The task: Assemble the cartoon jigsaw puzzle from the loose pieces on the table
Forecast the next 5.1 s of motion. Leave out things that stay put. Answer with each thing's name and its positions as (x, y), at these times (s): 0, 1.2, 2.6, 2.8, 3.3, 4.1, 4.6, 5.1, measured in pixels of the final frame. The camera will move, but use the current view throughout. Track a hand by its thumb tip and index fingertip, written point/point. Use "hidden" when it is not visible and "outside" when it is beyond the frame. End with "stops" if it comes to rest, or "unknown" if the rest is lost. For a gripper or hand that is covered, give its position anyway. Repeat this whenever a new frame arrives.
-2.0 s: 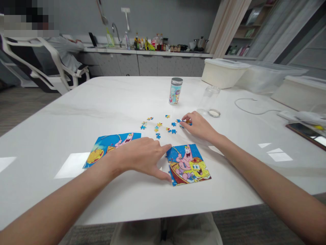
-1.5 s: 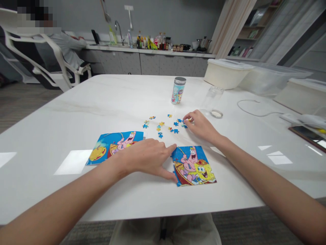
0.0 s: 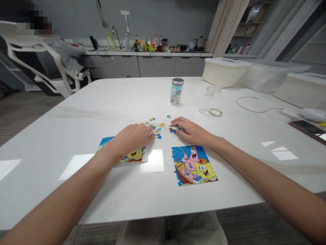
blue jigsaw piece: hidden (154, 128) (159, 132) (159, 132) (157, 133) stops
right hand: (177, 131)/(169, 129) (187, 125)/(180, 127) (183, 126)/(176, 117) (182, 127)/(175, 123) (179, 128)/(176, 126) (178, 128)/(176, 128) (180, 127)/(178, 127) (179, 122)/(177, 120)

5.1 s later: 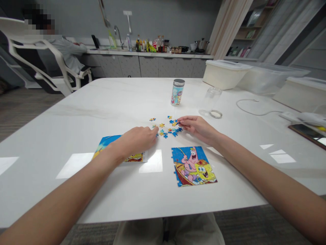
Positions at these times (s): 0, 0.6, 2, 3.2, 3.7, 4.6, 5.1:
right hand: (180, 123)/(177, 121) (180, 125)/(177, 123) (177, 122)/(176, 121) (178, 129)/(179, 123) (184, 131)/(178, 124) (186, 132)/(176, 129) (181, 131)/(173, 131)

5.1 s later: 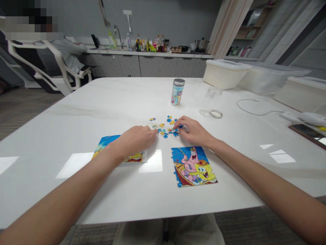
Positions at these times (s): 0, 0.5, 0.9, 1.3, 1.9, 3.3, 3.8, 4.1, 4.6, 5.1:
left hand: (153, 136)/(152, 136) (153, 136)/(150, 136) (153, 136)/(150, 135) (153, 136)/(152, 133) (153, 136)/(152, 134) (154, 137)/(152, 135) (154, 137)/(152, 134) (154, 137)/(152, 134) (154, 137)/(153, 134) (158, 140)/(156, 137)
right hand: (181, 130)/(173, 131) (177, 132)/(173, 132) (182, 130)/(175, 130) (180, 131)/(175, 130) (180, 131)/(175, 130) (179, 133)/(174, 131) (177, 136)/(173, 133) (177, 136)/(174, 134) (177, 135)/(173, 133) (179, 133)/(174, 133)

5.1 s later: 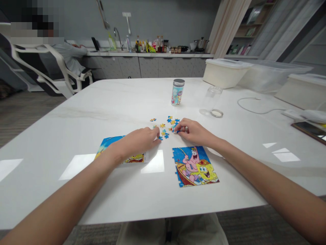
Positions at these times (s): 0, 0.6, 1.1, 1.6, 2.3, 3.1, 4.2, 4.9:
blue jigsaw piece: (160, 138) (160, 138) (160, 140) (160, 141) (161, 144) (173, 127) (177, 121) (186, 120)
left hand: (159, 141)/(157, 138) (160, 140)/(158, 139) (161, 141)/(158, 141) (160, 142)/(158, 142) (161, 146)/(158, 145) (174, 127)/(170, 133) (169, 129)/(158, 126) (164, 123)/(145, 125)
right hand: (180, 133)/(175, 133) (179, 133)/(174, 133) (179, 133)/(174, 133) (178, 134)/(173, 133) (178, 134)/(174, 134) (173, 132)/(169, 128) (177, 123)/(175, 119) (190, 121)/(187, 121)

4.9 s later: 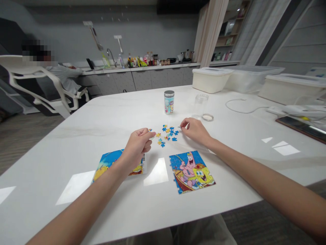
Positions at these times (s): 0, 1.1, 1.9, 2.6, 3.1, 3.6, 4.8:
cartoon reference picture card: (118, 164) (118, 164) (118, 166) (126, 165) (125, 164) (124, 165) (123, 158)
blue jigsaw edge piece: hidden hidden hidden hidden hidden (165, 131) (168, 153)
left hand: (158, 133)/(141, 138) (114, 137)/(113, 145) (130, 152)/(115, 151) (135, 150)/(121, 154) (136, 150)/(121, 154) (135, 150)/(118, 153) (157, 160)/(168, 160)
right hand: (183, 128)/(181, 128) (184, 127)/(181, 127) (184, 129)/(181, 129) (176, 133)/(169, 130) (165, 130)/(163, 130) (166, 133)/(162, 133) (169, 152)/(168, 153)

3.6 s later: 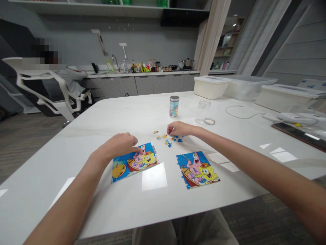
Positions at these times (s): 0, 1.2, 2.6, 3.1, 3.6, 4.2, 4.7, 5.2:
blue jigsaw edge piece: (170, 133) (176, 152) (174, 158) stops
left hand: (144, 149)/(129, 151) (166, 157)/(176, 158) (165, 161)/(168, 163) (168, 162)/(166, 166) (172, 161)/(168, 162) (171, 162)/(166, 163) (166, 170)/(161, 175) (166, 172)/(160, 178)
right hand: (171, 135)/(167, 135) (177, 150)/(176, 152) (191, 163)/(199, 168) (191, 164)/(198, 168) (189, 163)/(193, 168) (185, 141)/(182, 141) (185, 143)/(178, 141) (187, 140)/(181, 137)

